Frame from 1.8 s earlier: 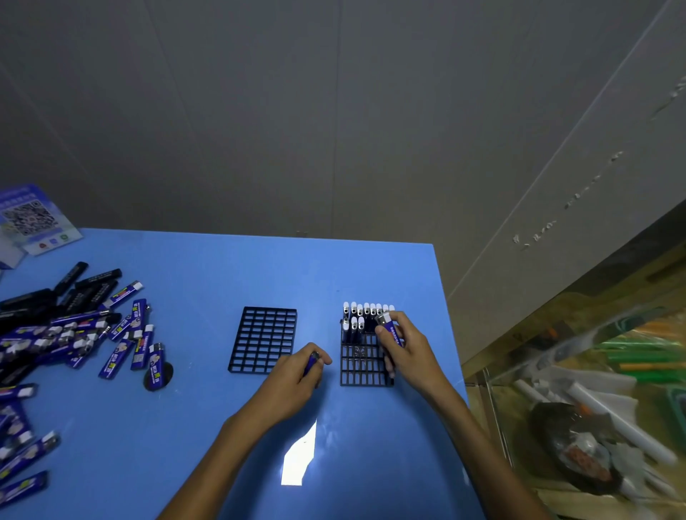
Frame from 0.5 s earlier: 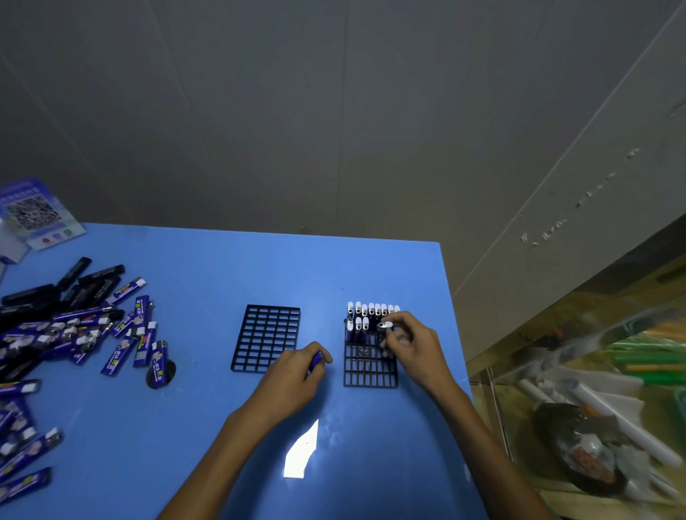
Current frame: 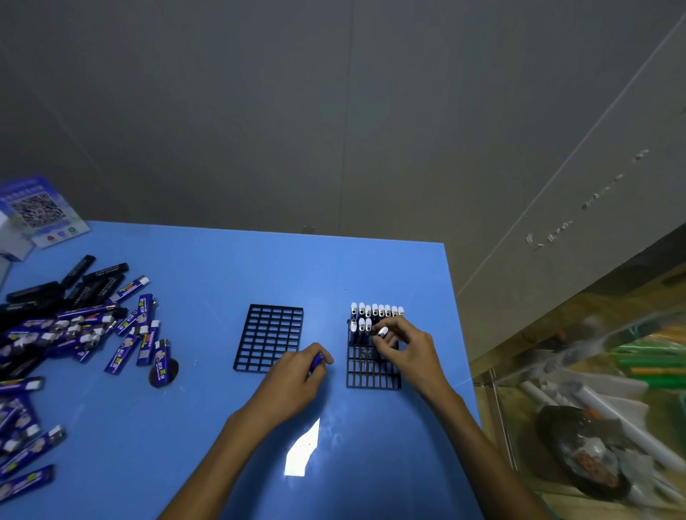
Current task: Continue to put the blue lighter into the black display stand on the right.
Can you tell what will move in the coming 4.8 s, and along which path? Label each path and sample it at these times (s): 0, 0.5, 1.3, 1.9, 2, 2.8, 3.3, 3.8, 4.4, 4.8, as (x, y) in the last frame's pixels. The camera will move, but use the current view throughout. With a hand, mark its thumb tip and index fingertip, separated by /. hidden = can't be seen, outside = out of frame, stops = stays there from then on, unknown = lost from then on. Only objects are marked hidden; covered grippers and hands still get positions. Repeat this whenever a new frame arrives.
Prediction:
blue lighter with white cap: (316, 362) (317, 361) (318, 364) (329, 366) (336, 368) (375, 343) (384, 342) (383, 334) (390, 354) (392, 345)
left hand: (321, 361)/(332, 362) (322, 360)/(332, 361) (322, 361)/(332, 362) (335, 368)/(334, 369) (341, 371)/(340, 373) (336, 367)/(334, 348) (334, 370)/(332, 354) stops
right hand: (376, 340)/(376, 332) (382, 336)/(380, 319) (374, 333)/(373, 317) (356, 358)/(353, 346) (349, 370)/(344, 355) (395, 349)/(381, 341) (399, 356)/(390, 351) (395, 335)/(386, 352) (384, 355)/(390, 350) (392, 329)/(372, 335)

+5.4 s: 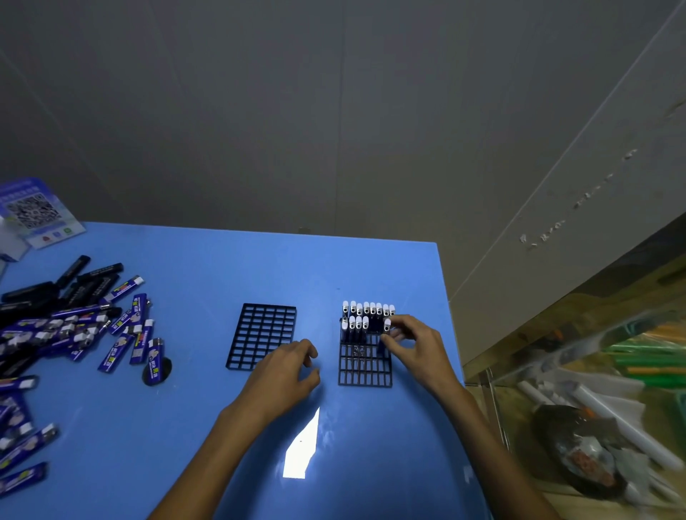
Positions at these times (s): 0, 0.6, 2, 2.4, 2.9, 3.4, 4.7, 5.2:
blue lighter with white cap: (386, 329) (373, 328) stops
bunch of blue lighters: (57, 333) (57, 333) (57, 333) (57, 333) (57, 333) (57, 333) (95, 340) (89, 341)
left hand: (318, 367)/(317, 353) (319, 360)/(314, 339) (123, 412)/(118, 380) (17, 402)/(21, 364) (4, 378)/(3, 332) (53, 361)/(55, 302) (78, 351)/(96, 312) (72, 352)/(88, 311)
right hand: (384, 338)/(385, 325) (372, 336)/(372, 323) (201, 391)/(213, 356) (92, 391)/(117, 361) (73, 374)/(105, 348) (86, 363)/(104, 341) (118, 357)/(136, 340) (104, 366)/(123, 349)

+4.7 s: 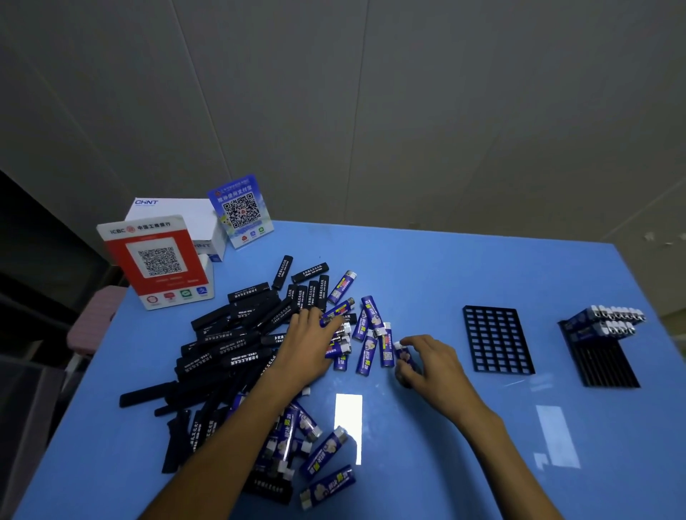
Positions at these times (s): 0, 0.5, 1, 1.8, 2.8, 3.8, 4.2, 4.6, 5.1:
bunch of blue lighters: (332, 342) (332, 344) (335, 353) (525, 385) outside (654, 373) (627, 367) (621, 365) (616, 365)
blue lighter with white cap: hidden hidden hidden hidden hidden outside outside (666, 337) (659, 337)
left hand: (329, 353)/(339, 314) (329, 355)/(338, 314) (332, 362)/(340, 323) (517, 398)/(521, 362) outside (659, 390)/(651, 358) (630, 382)/(626, 352) (625, 379)/(619, 350) (622, 381)/(617, 351)
right hand: (400, 361)/(401, 343) (401, 371)/(403, 353) (410, 394)/(416, 374) (597, 413)/(588, 383) outside outside (677, 350)/(680, 342) (656, 345)/(660, 331) (646, 342)/(648, 325)

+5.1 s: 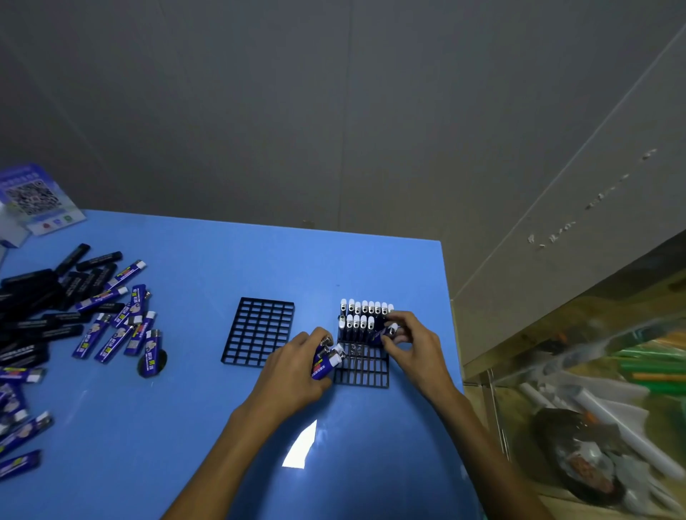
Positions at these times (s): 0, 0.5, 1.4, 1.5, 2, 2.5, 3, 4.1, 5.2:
bunch of blue lighters: (327, 359) (325, 358) (333, 360) (337, 363) (343, 374) (346, 375) (332, 370) (327, 365) (327, 367)
blue lighter with white cap: hidden hidden hidden hidden hidden hidden (394, 344) (393, 329) (385, 328)
left hand: (328, 376)/(329, 344) (326, 374)/(328, 342) (334, 376)/(336, 342) (337, 379)/(340, 345) (341, 393)/(349, 356) (345, 395)/(353, 358) (330, 385)/(337, 354) (326, 380)/(333, 350) (327, 379)/(332, 350)
right hand: (385, 338)/(385, 320) (373, 339)/(377, 324) (374, 343)/(373, 341) (365, 350)/(361, 347) (357, 359)/(351, 368) (360, 358)/(361, 369) (411, 343)/(407, 337) (391, 337)/(394, 322) (382, 335)/(389, 323)

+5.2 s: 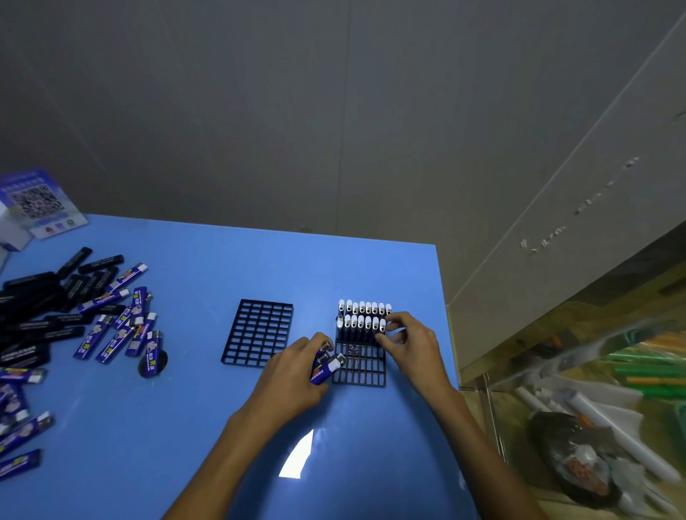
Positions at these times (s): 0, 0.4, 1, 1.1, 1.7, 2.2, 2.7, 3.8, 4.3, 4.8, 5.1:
bunch of blue lighters: (326, 365) (336, 367) (340, 373) (341, 373) (333, 365) (325, 365) (324, 364) (322, 362) (323, 364) (308, 367) (294, 377)
blue lighter with white cap: hidden hidden (354, 369) (356, 368) (372, 356) (390, 345) (398, 332) (387, 329) stops
left hand: (326, 377)/(331, 348) (331, 379)/(338, 352) (345, 386)/(344, 361) (350, 387)/(344, 362) (337, 375)/(338, 360) (329, 373)/(331, 360) (328, 373)/(330, 359) (326, 371)/(328, 355) (327, 373)/(329, 358) (306, 376)/(313, 358) (292, 389)/(299, 366)
right hand: (379, 335)/(386, 323) (372, 358)/(371, 339) (350, 384)/(348, 367) (352, 384)/(351, 367) (380, 351)/(387, 351) (392, 348)/(394, 342) (395, 338)/(396, 327) (382, 339)/(386, 324) (383, 338)/(389, 325) (373, 356)/(378, 336) (311, 389)/(312, 365)

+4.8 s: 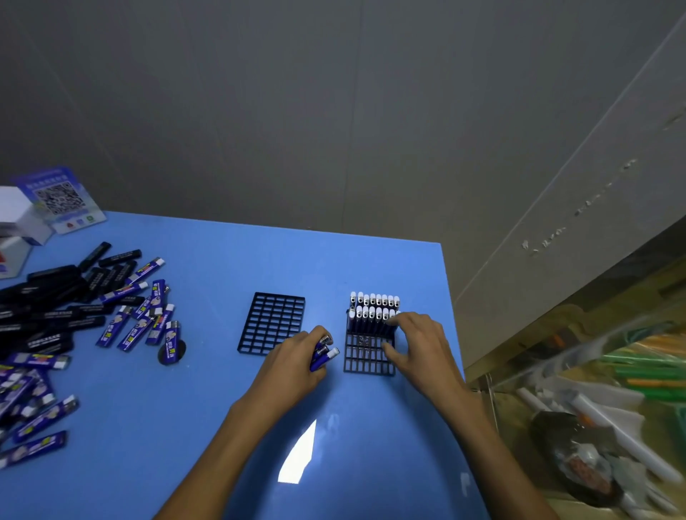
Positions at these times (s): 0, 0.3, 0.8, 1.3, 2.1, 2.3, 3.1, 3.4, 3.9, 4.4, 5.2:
bunch of blue lighters: (323, 353) (310, 362) (310, 373) (319, 363) (294, 359) (294, 357) (294, 350) (292, 349) (292, 349) (290, 352) (315, 359)
blue lighter with white cap: hidden hidden (312, 378) (328, 373) (359, 348) (356, 346) (356, 334) (354, 330) (351, 328) (349, 327) hidden
left hand: (322, 362)/(327, 345) (309, 373)/(315, 352) (311, 391)/(310, 375) (314, 389)/(325, 366) (293, 374)/(302, 354) (291, 372)/(301, 352) (291, 365)/(302, 345) (288, 362)/(299, 343) (288, 362)/(299, 342) (285, 364)/(296, 345) (313, 372)/(327, 333)
right hand: (384, 344)/(389, 325) (328, 371)/(328, 349) (315, 382)/(321, 373) (343, 368)/(346, 363) (362, 352)/(362, 335) (361, 346)/(362, 334) (360, 339)/(358, 328) (354, 333)/(355, 327) (351, 334)/(350, 328) (343, 331)/(346, 330) (332, 349)/(327, 340)

